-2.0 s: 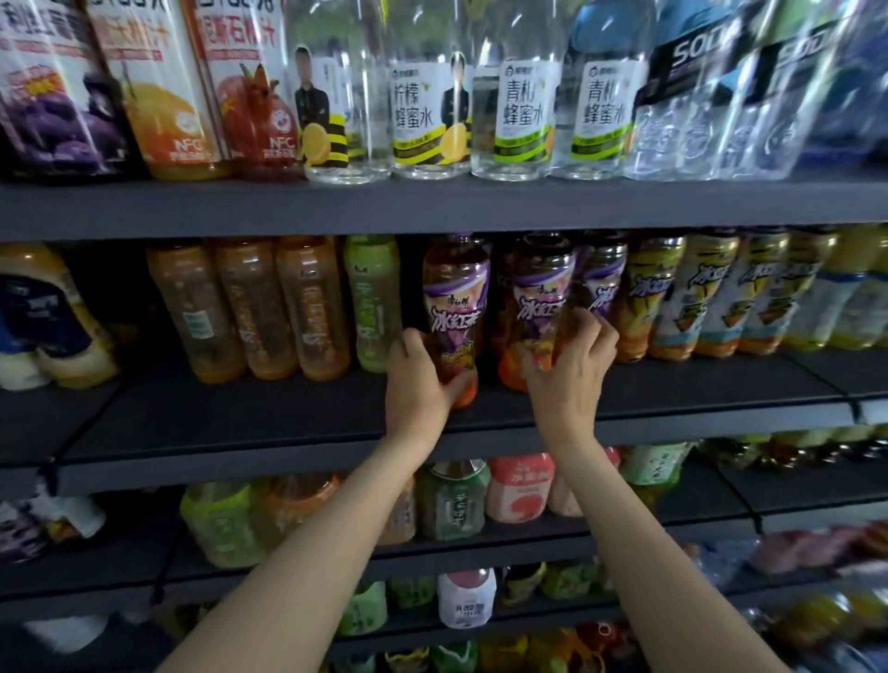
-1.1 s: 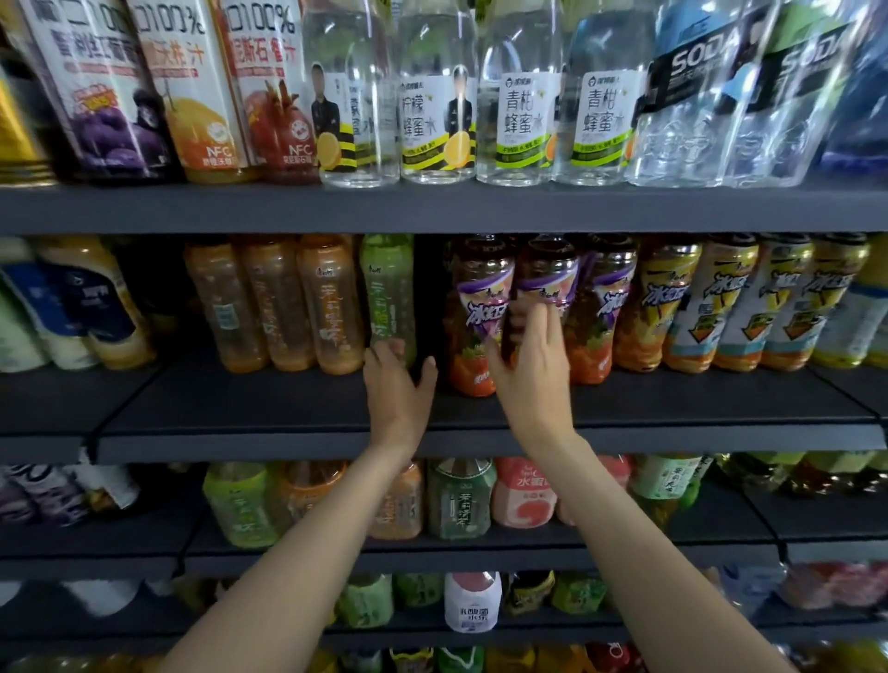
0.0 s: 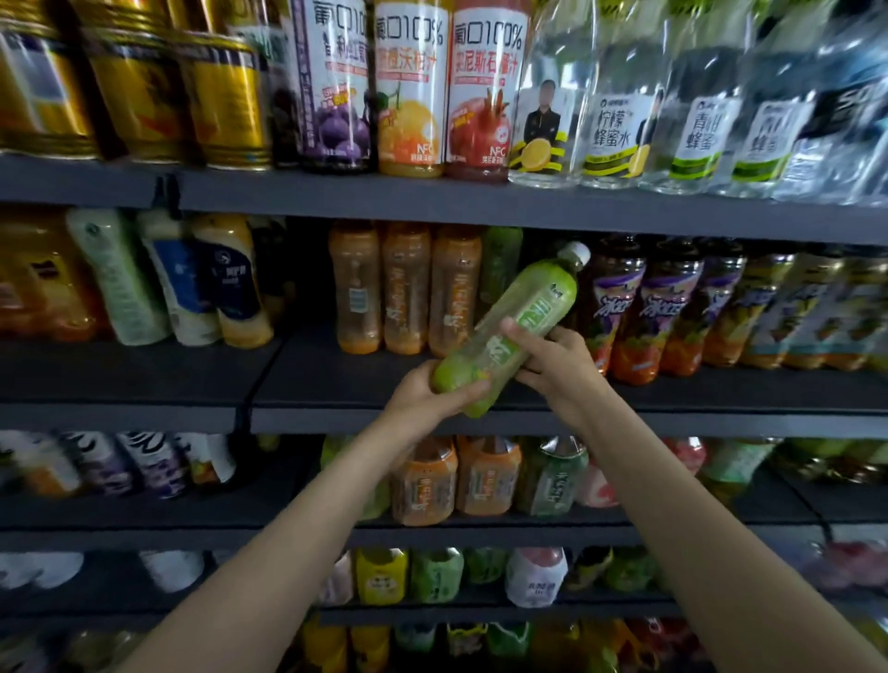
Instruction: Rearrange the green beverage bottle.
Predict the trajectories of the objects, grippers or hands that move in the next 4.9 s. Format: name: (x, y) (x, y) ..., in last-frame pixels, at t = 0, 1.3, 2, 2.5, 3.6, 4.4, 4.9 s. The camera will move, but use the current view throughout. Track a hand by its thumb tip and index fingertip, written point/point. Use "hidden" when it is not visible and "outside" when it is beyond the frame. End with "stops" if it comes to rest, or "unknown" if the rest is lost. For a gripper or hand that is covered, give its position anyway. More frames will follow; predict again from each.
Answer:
green tea bottle with white cap: (509, 330) (507, 345) (454, 317) (434, 296) (426, 292) stops
green tea bottle with white cap: (498, 271) (498, 271) (498, 271) (498, 271) (520, 312) (509, 339) (508, 332)
left hand: (488, 381)/(473, 367) (474, 423)/(478, 345) (457, 369)/(438, 325) (451, 350)/(409, 314) (418, 349)/(393, 322) (478, 386)/(455, 322) (462, 393)/(440, 313)
right hand: (500, 323)/(508, 326) (485, 335)/(529, 318) (435, 356)/(479, 277) (489, 313)/(525, 293) (494, 332)/(536, 305) (521, 317)/(529, 331) (505, 303)/(515, 307)

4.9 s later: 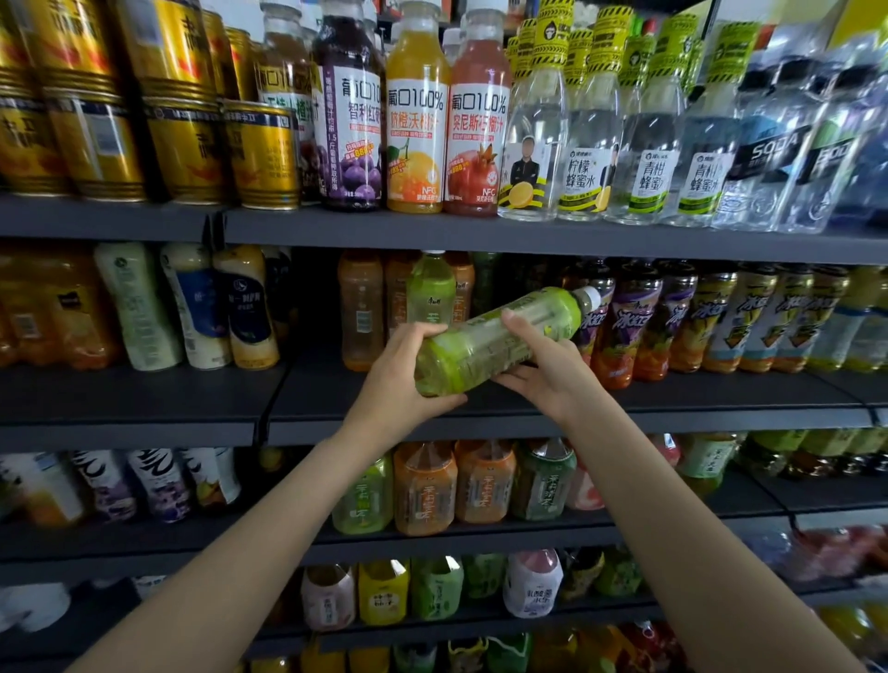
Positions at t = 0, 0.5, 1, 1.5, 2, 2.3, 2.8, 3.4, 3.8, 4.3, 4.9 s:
green tea bottle with white cap: (505, 341) (493, 361) (382, 336) (381, 323) stops
green tea bottle with white cap: (486, 280) (486, 280) (486, 280) (486, 280) (483, 282) (491, 290) (510, 325) (510, 343) (513, 321) (498, 341) (508, 335)
left hand: (468, 395)/(446, 327) (477, 417)/(454, 365) (408, 383)/(373, 354) (408, 357)/(359, 335) (406, 354)/(359, 336) (407, 354)/(360, 336) (449, 372)/(431, 341) (473, 398)/(445, 336) (487, 395)/(453, 336) (480, 425)/(488, 390) (480, 400)/(452, 346)
right hand: (501, 317)/(507, 322) (477, 373)/(491, 338) (436, 351)/(454, 320) (477, 327)/(504, 309) (463, 308)/(488, 293) (470, 320)/(492, 309) (488, 355)/(517, 341) (508, 321)/(511, 326) (500, 291)/(523, 298) (496, 349)/(507, 312) (475, 355)/(516, 325)

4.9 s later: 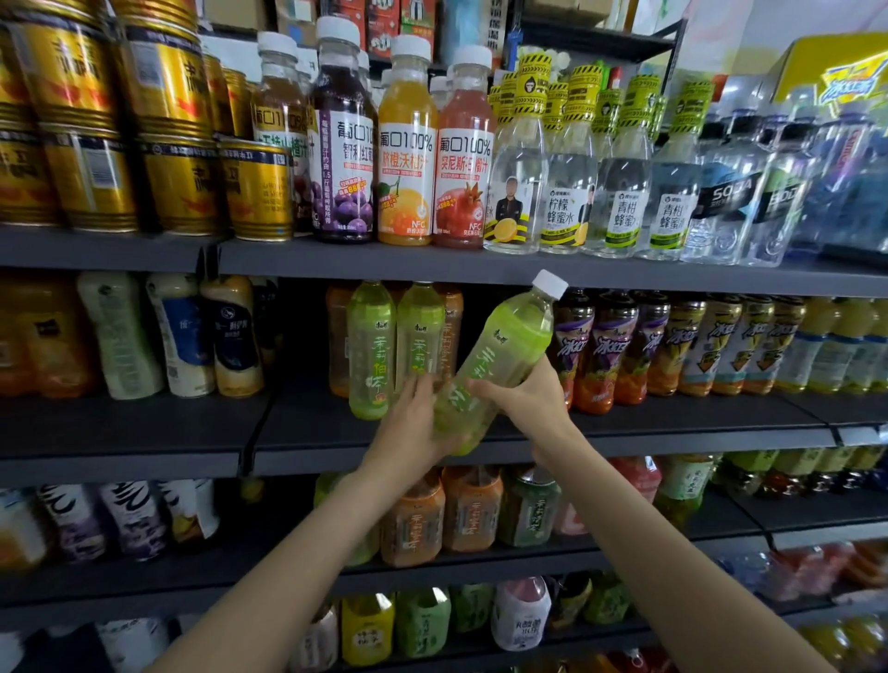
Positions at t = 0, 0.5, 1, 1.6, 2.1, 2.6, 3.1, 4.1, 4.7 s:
green tea bottle with white cap: (419, 340) (419, 340) (419, 340) (421, 343) (480, 345) (480, 332) (475, 320) stops
green tea bottle with white cap: (370, 350) (372, 348) (371, 351) (370, 348) (372, 348) (372, 348) (463, 354) (513, 344) (506, 340)
green tea bottle with white cap: (497, 364) (500, 357) (483, 340) (478, 330) hidden hidden hidden hidden hidden
left hand: (469, 426)/(440, 373) (385, 377)/(351, 350) (382, 387)/(349, 374) (382, 388)/(342, 366) (383, 388)/(345, 369) (384, 388)/(348, 372) (468, 397)/(440, 372) (512, 379)/(482, 362) (446, 372)/(431, 347)
right hand: (464, 382)/(503, 352) (485, 370)/(516, 348) (468, 368)/(495, 359) (396, 390)/(433, 362) (464, 388)/(494, 373) (469, 366)/(495, 352) (526, 377)/(543, 360) (550, 390)/(573, 365) (486, 383)/(518, 351)

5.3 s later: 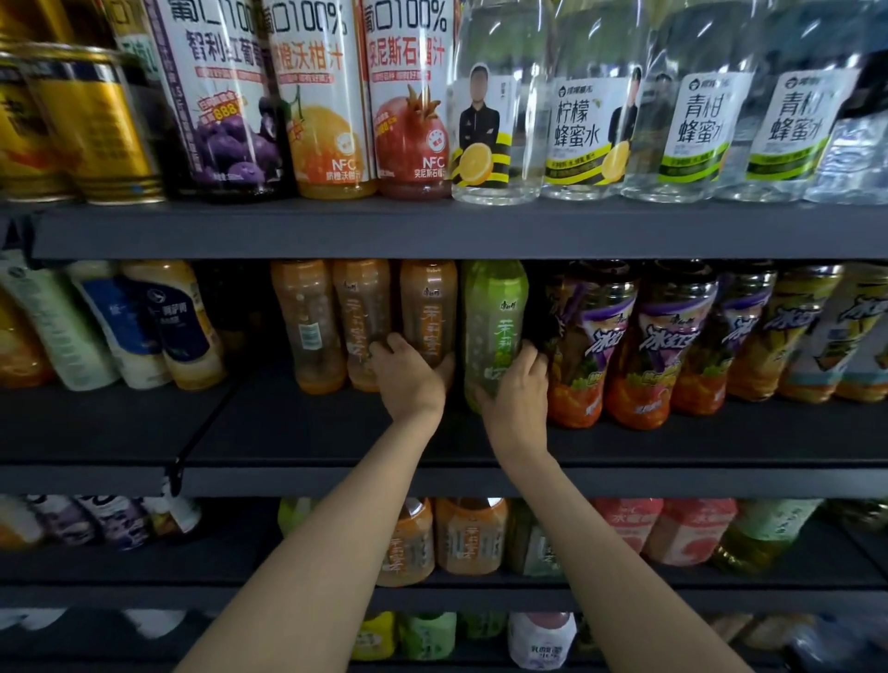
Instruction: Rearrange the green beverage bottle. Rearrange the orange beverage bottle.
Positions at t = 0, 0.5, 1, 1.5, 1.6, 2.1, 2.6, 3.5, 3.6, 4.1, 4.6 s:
green tea bottle with white cap: (494, 333) (430, 330) stops
orange tea bottle with white cap: (429, 322) (388, 365) (315, 391) (283, 413) (297, 408) (339, 405) (262, 387) (248, 343) (245, 344) (245, 343) (184, 357)
orange tea bottle with white cap: hidden hidden (345, 301) (345, 301) (345, 301) (345, 301) (386, 304) (430, 308) (437, 303) (428, 328) (410, 357)
left hand: (450, 351)/(400, 339) (413, 409)/(369, 354) (277, 458)/(283, 407) (239, 463)/(247, 374) (252, 481)/(270, 384) (308, 500)/(291, 372) (305, 447)/(292, 376) (302, 379)/(259, 352) (299, 380)/(258, 352) (293, 385)/(262, 352) (234, 417)/(213, 375)
right hand: (478, 383)/(523, 340) (369, 368)/(425, 322) (345, 347)/(379, 357) (312, 374)/(364, 369) (310, 380)/(366, 362) (313, 379)/(403, 364) (253, 427)/(299, 338) (405, 321)/(447, 310) (404, 320)/(450, 307) (397, 361)/(455, 345) (367, 366)/(438, 346)

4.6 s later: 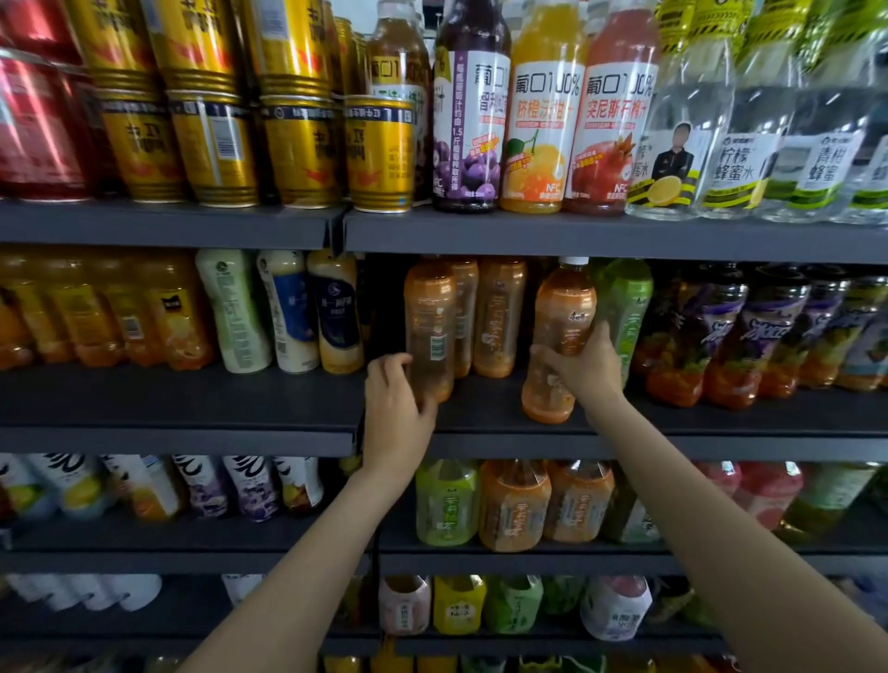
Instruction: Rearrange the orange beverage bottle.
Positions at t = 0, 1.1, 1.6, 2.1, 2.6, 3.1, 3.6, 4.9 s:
orange tea bottle with white cap: (559, 341) (568, 363) (566, 397) (576, 391) (529, 362) (475, 335) (472, 328) (472, 328)
left hand: (426, 387)/(407, 353) (525, 412)/(489, 361) (555, 450)/(554, 367) (539, 469)/(513, 388) (457, 373)/(422, 340) (446, 333)/(409, 313) (444, 341)/(399, 323) (482, 372)/(464, 338)
right hand: (532, 347)/(582, 333) (582, 340)/(578, 339) (571, 357)/(577, 360) (547, 386)/(565, 369) (506, 383)/(538, 331) (465, 346)/(480, 314) (532, 319)/(559, 305) (535, 404)/(548, 349)

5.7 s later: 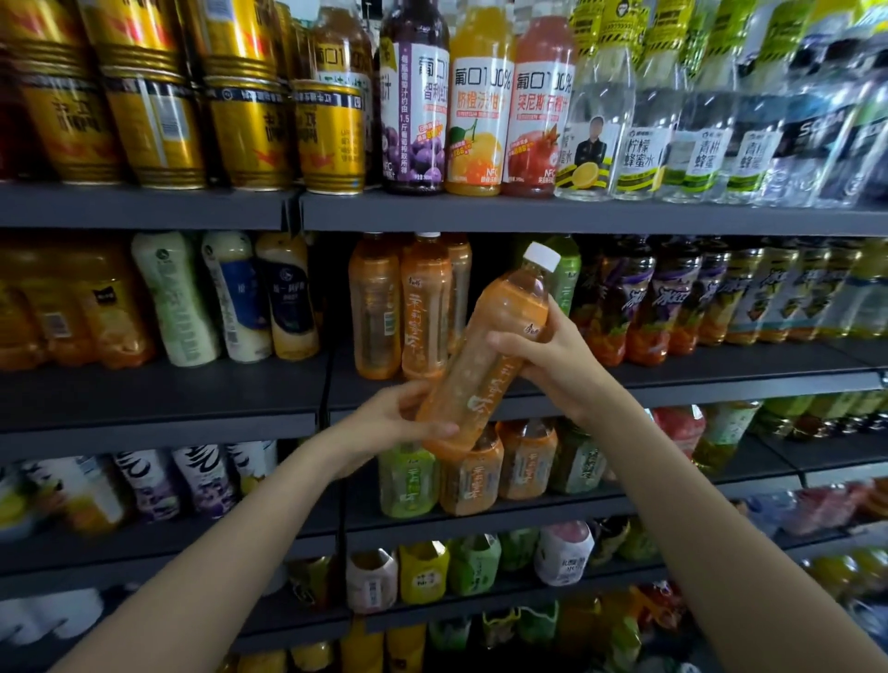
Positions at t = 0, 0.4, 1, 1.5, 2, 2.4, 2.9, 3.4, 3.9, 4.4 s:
orange tea bottle with white cap: (426, 305) (426, 305) (426, 305) (427, 308) (427, 310) (429, 311) (428, 310) (464, 311) (488, 293) (484, 289)
orange tea bottle with white cap: (486, 354) (494, 334) (508, 340) (520, 323) (503, 301) (490, 284) (490, 268) (490, 268) hidden hidden
left hand: (464, 429)/(457, 386) (481, 409)/(442, 361) (492, 410)/(471, 342) (428, 344)/(407, 313) (442, 338)/(411, 324) (440, 336)/(407, 325) (384, 334)/(356, 319) (395, 334)/(357, 324) (398, 337)/(360, 325) (404, 339)/(369, 320)
right hand: (485, 345)/(495, 303) (471, 329)/(547, 282) (489, 336)/(546, 309) (505, 335)/(548, 282) (480, 327)/(524, 286) (474, 322)/(503, 308) (476, 302)/(494, 294) (443, 353)/(484, 318) (475, 320)/(501, 313) (478, 340)/(491, 328)

